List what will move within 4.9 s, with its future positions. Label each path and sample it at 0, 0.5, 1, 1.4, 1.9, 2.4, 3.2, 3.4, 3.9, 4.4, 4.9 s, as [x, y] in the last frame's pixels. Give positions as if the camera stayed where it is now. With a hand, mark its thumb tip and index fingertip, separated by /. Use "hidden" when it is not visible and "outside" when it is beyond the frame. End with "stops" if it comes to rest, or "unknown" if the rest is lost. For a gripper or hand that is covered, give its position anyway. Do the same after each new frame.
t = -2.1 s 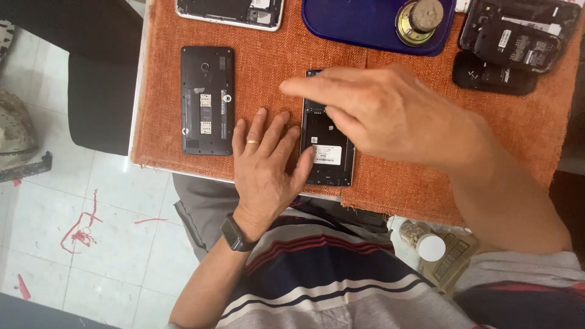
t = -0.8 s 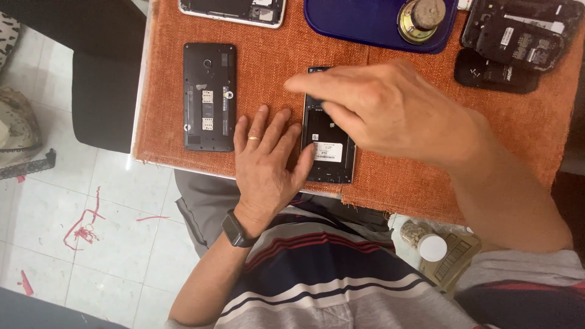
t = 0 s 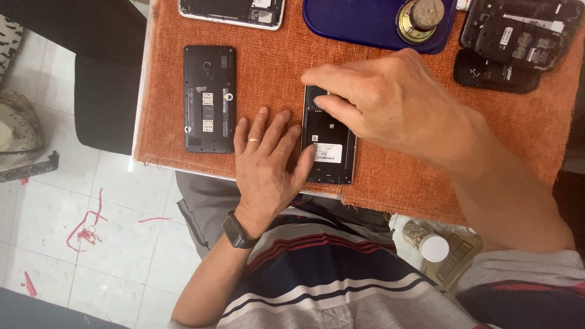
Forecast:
right hand: [318, 95]/[311, 82] [329, 95]/[289, 76] [324, 91]/[299, 68] [326, 79]/[313, 66] [325, 98]/[289, 75] [318, 92]/[301, 62] [334, 101]/[287, 76] [330, 86]/[299, 58] [315, 99]/[295, 58] [333, 93]/[289, 67] [331, 89]/[293, 62]

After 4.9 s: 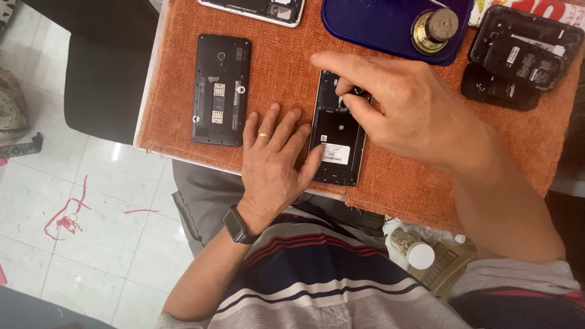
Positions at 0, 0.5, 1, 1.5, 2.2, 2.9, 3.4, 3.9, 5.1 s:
black precision screwdriver: [358, 93] [363, 90] [358, 90] [354, 92] [362, 91] [445, 49] [523, 13] outside hidden
left hand: [322, 143]/[308, 127] [322, 143]/[308, 128] [322, 142]/[308, 127] [321, 143]/[308, 127] [322, 143]/[309, 128] [354, 115]/[346, 90] [417, 66]/[415, 54] [446, 16]/[426, 34] [437, 10]/[443, 11]
right hand: [350, 90]/[316, 60] [348, 82]/[325, 56] [336, 83]/[325, 56] [331, 108]/[313, 56] [353, 86]/[320, 56] [438, 41]/outside [515, 5]/outside outside unknown

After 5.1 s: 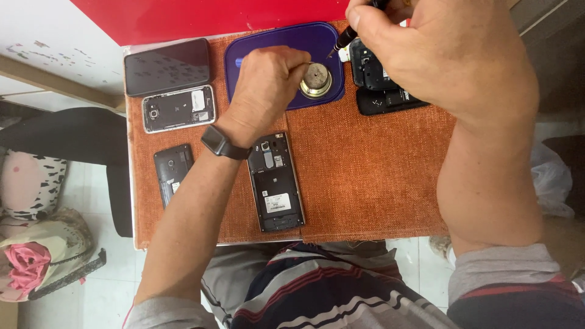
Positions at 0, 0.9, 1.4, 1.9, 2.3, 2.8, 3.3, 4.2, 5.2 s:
black precision screwdriver: hidden [346, 30] [317, 64] [291, 94] [272, 116] [242, 151] [241, 159] [231, 160] hidden
left hand: [303, 67]/[310, 65] [335, 59]/[324, 76] [308, 67]/[303, 78] [262, 79]/[248, 97] [238, 209]/[234, 199] [251, 212]/[242, 202] [249, 212]/[241, 201] [251, 212]/[244, 201] [262, 210]/[249, 199]

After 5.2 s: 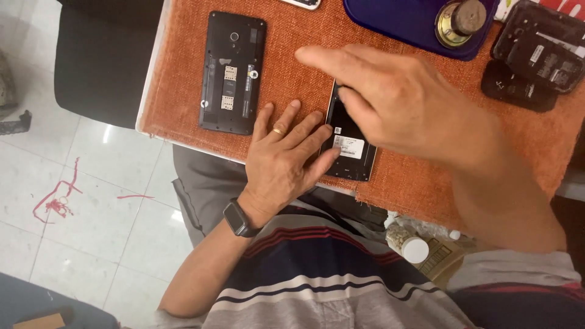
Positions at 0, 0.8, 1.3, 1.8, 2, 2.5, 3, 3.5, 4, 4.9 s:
left hand: [340, 147]/[330, 128] [337, 147]/[331, 136] [334, 144]/[327, 136] [340, 159]/[337, 138] [340, 158]/[334, 137] [338, 156]/[328, 136] stops
right hand: [342, 83]/[304, 50] [353, 78]/[321, 54] [352, 70]/[324, 50] [348, 66]/[324, 49] [348, 73]/[321, 53] [347, 78]/[317, 60] [352, 79]/[320, 63] [348, 77]/[321, 57] [344, 80]/[320, 57] [350, 79]/[327, 72]

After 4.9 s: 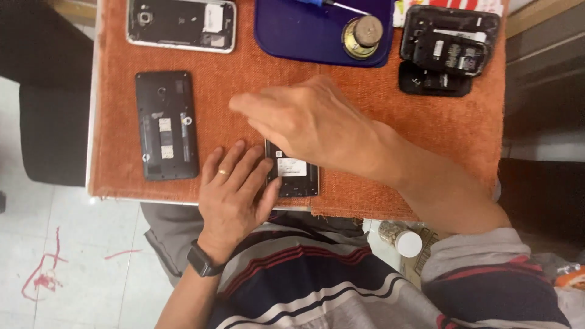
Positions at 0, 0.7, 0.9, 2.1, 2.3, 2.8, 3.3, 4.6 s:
right hand: [263, 111]/[236, 110] [265, 116]/[232, 108] [256, 111]/[233, 108] [256, 117]/[219, 96] [259, 117]/[216, 103] [256, 114]/[213, 82] [251, 107]/[252, 109] [253, 117]/[224, 104]

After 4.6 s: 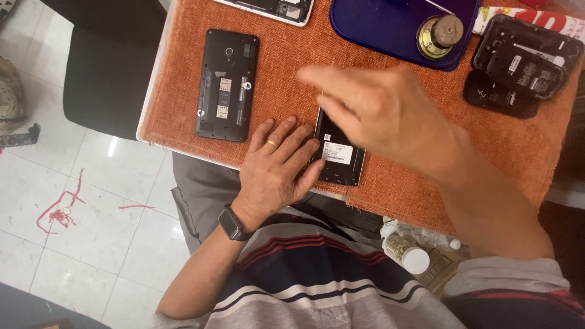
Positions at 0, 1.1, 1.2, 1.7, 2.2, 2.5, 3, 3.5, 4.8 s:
right hand: [323, 94]/[301, 75] [334, 88]/[311, 72] [331, 94]/[301, 77] [329, 86]/[308, 69] [322, 97]/[302, 82] [328, 96]/[301, 82] [334, 85]/[306, 69] [324, 94]/[305, 73] [333, 86]/[310, 69]

